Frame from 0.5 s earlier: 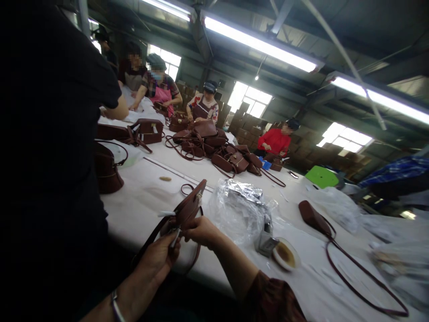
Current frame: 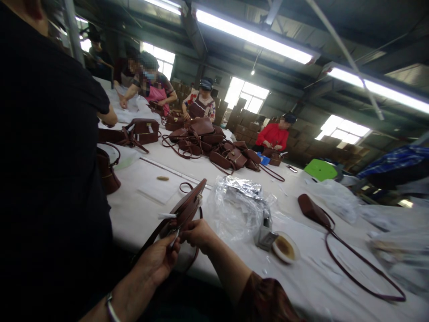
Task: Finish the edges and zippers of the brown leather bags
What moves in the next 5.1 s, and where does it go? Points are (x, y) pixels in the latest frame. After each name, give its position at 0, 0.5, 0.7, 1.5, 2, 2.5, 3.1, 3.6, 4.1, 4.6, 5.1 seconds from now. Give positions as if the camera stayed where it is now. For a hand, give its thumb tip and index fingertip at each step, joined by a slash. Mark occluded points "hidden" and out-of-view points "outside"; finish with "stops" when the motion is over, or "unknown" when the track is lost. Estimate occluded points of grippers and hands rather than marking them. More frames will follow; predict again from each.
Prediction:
left hand: (177, 234)/(177, 234) (176, 235)/(175, 235) (176, 235)/(176, 235) (174, 235)/(173, 236) (174, 237)/(174, 235) (175, 236)/(173, 235) (178, 238)/(175, 236) (181, 243)/(183, 237) (177, 244)/(176, 245) (178, 241)/(177, 238) (179, 246)/(178, 241)

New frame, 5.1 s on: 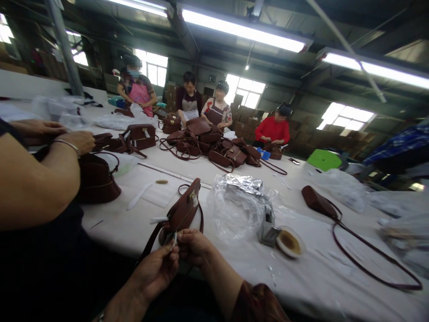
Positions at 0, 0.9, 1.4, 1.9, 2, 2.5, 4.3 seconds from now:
brown leather bag with strap: (183, 208) (182, 209) (182, 209) (178, 214) (178, 215) (185, 221) (191, 147)
small piece of clear protective film: (174, 239) (173, 238) (174, 238) (164, 242) (164, 244) (170, 251) hidden
right hand: (175, 237)/(179, 241) (176, 234)/(177, 238) (174, 234)/(177, 239) (197, 246)/(195, 246) (202, 252)/(200, 251) (223, 270)/(216, 269) unknown

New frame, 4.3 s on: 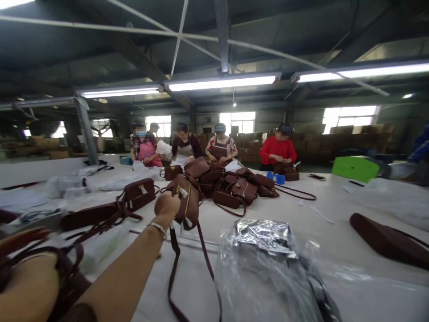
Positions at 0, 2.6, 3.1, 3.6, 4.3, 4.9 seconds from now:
brown leather bag with strap: (186, 200) hidden (138, 196) stops
brown leather bag with strap: (240, 189) (228, 171) (200, 183) outside outside outside
left hand: (178, 195)/(173, 199) (221, 163)/(219, 161) (194, 182)/(190, 184) outside outside outside

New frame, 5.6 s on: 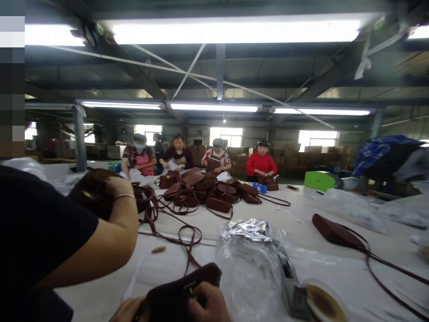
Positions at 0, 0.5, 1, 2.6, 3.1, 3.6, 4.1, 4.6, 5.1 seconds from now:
brown leather bag with strap: (181, 295) (182, 302) (183, 309) hidden hidden (183, 309) stops
small piece of clear protective film: hidden hidden hidden hidden hidden (246, 276) outside outside outside

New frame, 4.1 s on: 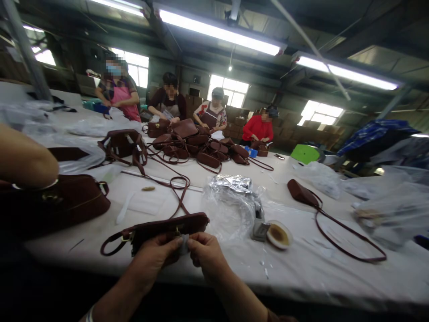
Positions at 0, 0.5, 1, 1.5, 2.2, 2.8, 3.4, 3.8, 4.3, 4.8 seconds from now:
small piece of clear protective film: (184, 243) (183, 247) (177, 247) (175, 247) (178, 248) (177, 245) (177, 245) (179, 244) (178, 245) (174, 241)
left hand: (184, 237)/(184, 235) (180, 229)/(181, 231) (179, 229)/(183, 230) (179, 230)/(181, 230) (179, 231)/(184, 230) (177, 229)/(182, 229) (175, 230)/(181, 231) (180, 231)/(182, 231) (178, 235)/(180, 234) (176, 241)/(177, 246)
right hand: (188, 241)/(188, 245) (187, 246)/(184, 249) (179, 246)/(177, 247) (177, 247)/(176, 248) (181, 243)/(180, 247) (180, 238)/(178, 243) (180, 237)/(178, 243) (182, 237)/(179, 242) (178, 235)/(176, 235) (174, 228)/(174, 230)

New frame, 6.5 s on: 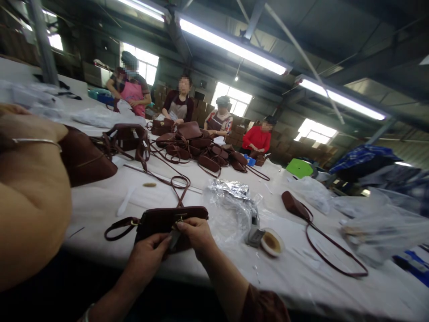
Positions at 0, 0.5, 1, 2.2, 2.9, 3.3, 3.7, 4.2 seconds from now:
small piece of clear protective film: (174, 237) (173, 236) (171, 235) (175, 233) (177, 233) (179, 231) (181, 227) (179, 224)
left hand: (174, 236)/(174, 237) (175, 235)/(173, 237) (173, 234)/(171, 237) (176, 225)/(176, 228) (182, 226)/(182, 224) (178, 229)/(178, 229) (184, 228)/(184, 229) (180, 224)/(179, 228)
right hand: (177, 223)/(177, 228) (177, 224)/(177, 228) (177, 224)/(177, 228) (182, 224)/(177, 228) (184, 231)/(179, 229) (185, 226)/(181, 226) (191, 223)/(187, 222) (184, 221)/(180, 227)

